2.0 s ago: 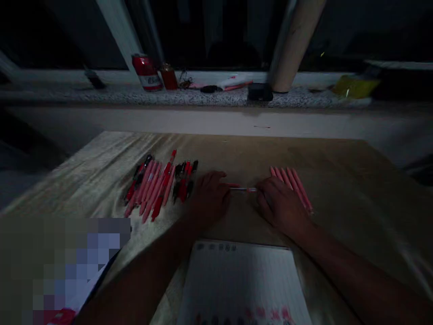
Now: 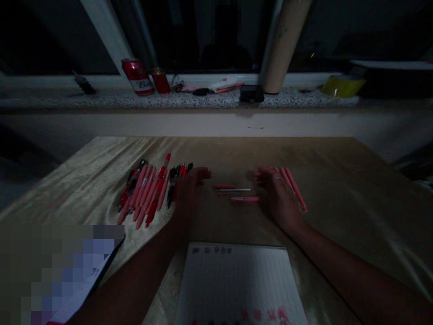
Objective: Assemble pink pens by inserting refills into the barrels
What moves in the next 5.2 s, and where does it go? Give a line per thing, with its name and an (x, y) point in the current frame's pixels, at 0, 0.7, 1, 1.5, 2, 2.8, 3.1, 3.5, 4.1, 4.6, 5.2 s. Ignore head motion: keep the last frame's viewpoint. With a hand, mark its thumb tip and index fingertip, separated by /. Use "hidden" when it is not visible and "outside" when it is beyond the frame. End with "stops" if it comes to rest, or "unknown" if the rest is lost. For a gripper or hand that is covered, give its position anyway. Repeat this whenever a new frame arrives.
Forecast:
pink pen upper barrel with clip: (245, 200) (245, 200) (237, 199) (236, 204) (237, 204) (237, 204) (238, 205) (237, 206) (236, 207) stops
left hand: (194, 171)/(207, 172) (220, 193)/(220, 190) (222, 197)/(225, 190) (224, 195)/(231, 188) (225, 195)/(231, 188) (225, 196)/(231, 192) (226, 196)/(231, 189) (226, 196)/(232, 188) (226, 196)/(231, 190) (226, 196)/(232, 189) (231, 198)/(234, 193)
right hand: (276, 175)/(259, 171) (246, 199)/(242, 192) (242, 206)/(234, 198) (239, 208)/(233, 201) (239, 208)/(233, 201) (239, 208)/(234, 202) (240, 210)/(233, 202) (240, 211)/(233, 204) (240, 209)/(233, 203) (240, 211)/(233, 203) (241, 211)/(230, 204)

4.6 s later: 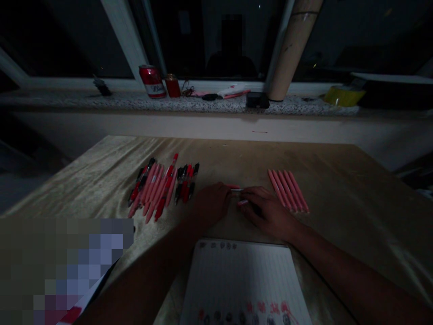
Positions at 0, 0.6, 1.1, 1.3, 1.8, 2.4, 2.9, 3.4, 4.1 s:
pink pen upper barrel with clip: (244, 202) (242, 204) (250, 197) (250, 196) (245, 199) (254, 185) (263, 183) stops
left hand: (232, 195)/(237, 189) (236, 197)/(239, 193) (235, 195)/(237, 190) (235, 197)/(238, 191) (237, 208)/(242, 191) (225, 192)/(227, 187) (229, 195)/(235, 189) stops
right hand: (245, 209)/(238, 202) (246, 209)/(235, 202) (253, 203)/(246, 198) (254, 203)/(246, 197) (251, 205)/(240, 199) (258, 191)/(258, 184) (263, 187)/(266, 173) (261, 188)/(261, 177) (264, 186)/(268, 172)

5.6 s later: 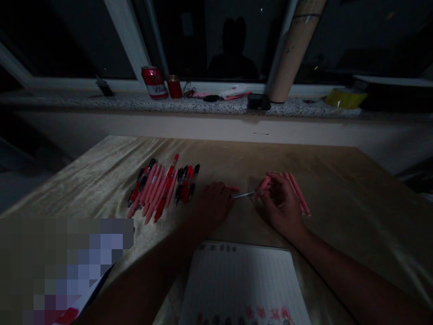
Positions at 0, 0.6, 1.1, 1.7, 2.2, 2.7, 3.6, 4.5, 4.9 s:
pink pen upper barrel with clip: (263, 184) (260, 189) (261, 187) (261, 184) (257, 186) (251, 193) (258, 188) stops
thin white pen refill: (242, 196) (239, 196) (240, 193) (240, 179) (239, 185) (239, 190) (245, 179) stops
left hand: (233, 198)/(233, 195) (229, 203)/(237, 191) (230, 195)/(235, 192) (219, 182)/(219, 183) (222, 185)/(222, 187) (231, 189)/(229, 189) (224, 194)/(223, 192) stops
right hand: (262, 193)/(267, 177) (256, 196)/(257, 187) (257, 195)/(259, 186) (262, 192)/(256, 180) (263, 196)/(252, 184) (256, 201)/(245, 191) (259, 195)/(253, 184) stops

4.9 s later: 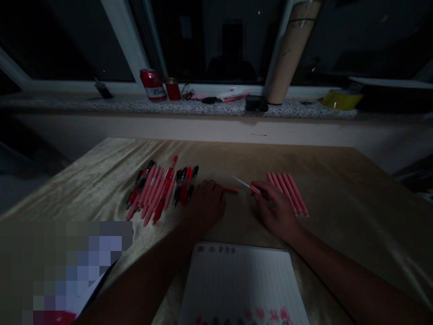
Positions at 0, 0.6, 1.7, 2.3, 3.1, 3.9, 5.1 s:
thin white pen refill: (243, 181) (243, 183) (237, 187) (237, 188) (239, 190) (244, 187) (241, 190)
pink pen lower barrel with tapered tip: (230, 190) (231, 191) (231, 191) (231, 191) (230, 191) (228, 184) (224, 183)
left hand: (224, 195)/(223, 194) (224, 199)/(227, 197) (223, 185)/(222, 184) (226, 188)/(227, 188) (225, 192)/(227, 182) (223, 186)/(225, 186) (212, 180)/(218, 182)
right hand: (257, 197)/(251, 186) (257, 197)/(252, 186) (258, 201)/(245, 190) stops

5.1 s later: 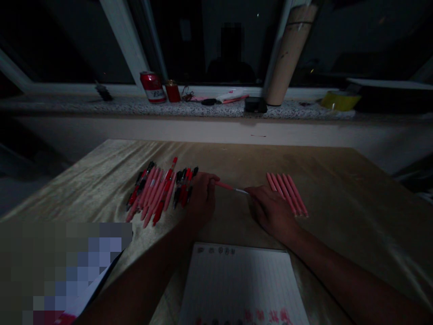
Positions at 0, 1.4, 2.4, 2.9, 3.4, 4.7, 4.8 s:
pink pen upper barrel with clip: (251, 195) (246, 199) (248, 205) (252, 203) stops
pink pen lower barrel with tapered tip: (224, 184) (231, 191) stops
left hand: (212, 181)/(218, 183) (224, 186)/(225, 188) (227, 189)/(226, 187) (222, 187)/(223, 185) (223, 187)/(223, 185) (225, 188)/(226, 187) (225, 189)/(226, 188)
right hand: (257, 202)/(245, 193) (250, 206)/(242, 193) (248, 210)/(242, 190) (249, 206)/(246, 201) (246, 208)/(246, 198) (247, 207)/(246, 205) (248, 205)/(245, 206)

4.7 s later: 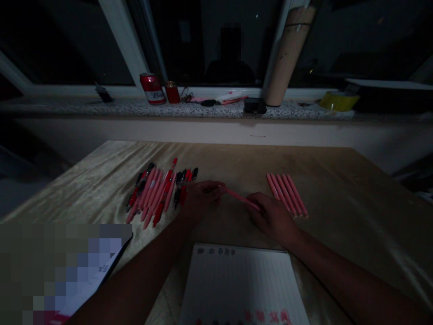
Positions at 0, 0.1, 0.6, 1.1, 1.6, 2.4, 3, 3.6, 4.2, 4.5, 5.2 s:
pink pen upper barrel with clip: (252, 205) (250, 203) (253, 204) (252, 203) (252, 204) (251, 203) (250, 203) (256, 202) (269, 191) stops
pink pen lower barrel with tapered tip: (233, 193) (233, 193) (235, 193) (234, 193) (235, 194) (234, 194) (234, 193) (236, 195) (244, 199) stops
left hand: (225, 189)/(226, 188) (225, 190)/(226, 188) (226, 189)/(229, 193) (225, 189)/(228, 191) (225, 189)/(228, 191) (228, 191)/(231, 195) (227, 192)/(232, 195) (226, 192)/(230, 191) (234, 207)/(237, 201) stops
right hand: (247, 207)/(246, 206) (248, 206)/(245, 206) (249, 206)/(247, 204) (247, 207)/(246, 202) (247, 208)/(246, 205) (248, 206)/(246, 207) (247, 207)/(245, 209) (249, 202)/(247, 202) (286, 177)/(257, 193) (289, 177)/(264, 196) (287, 177)/(266, 195)

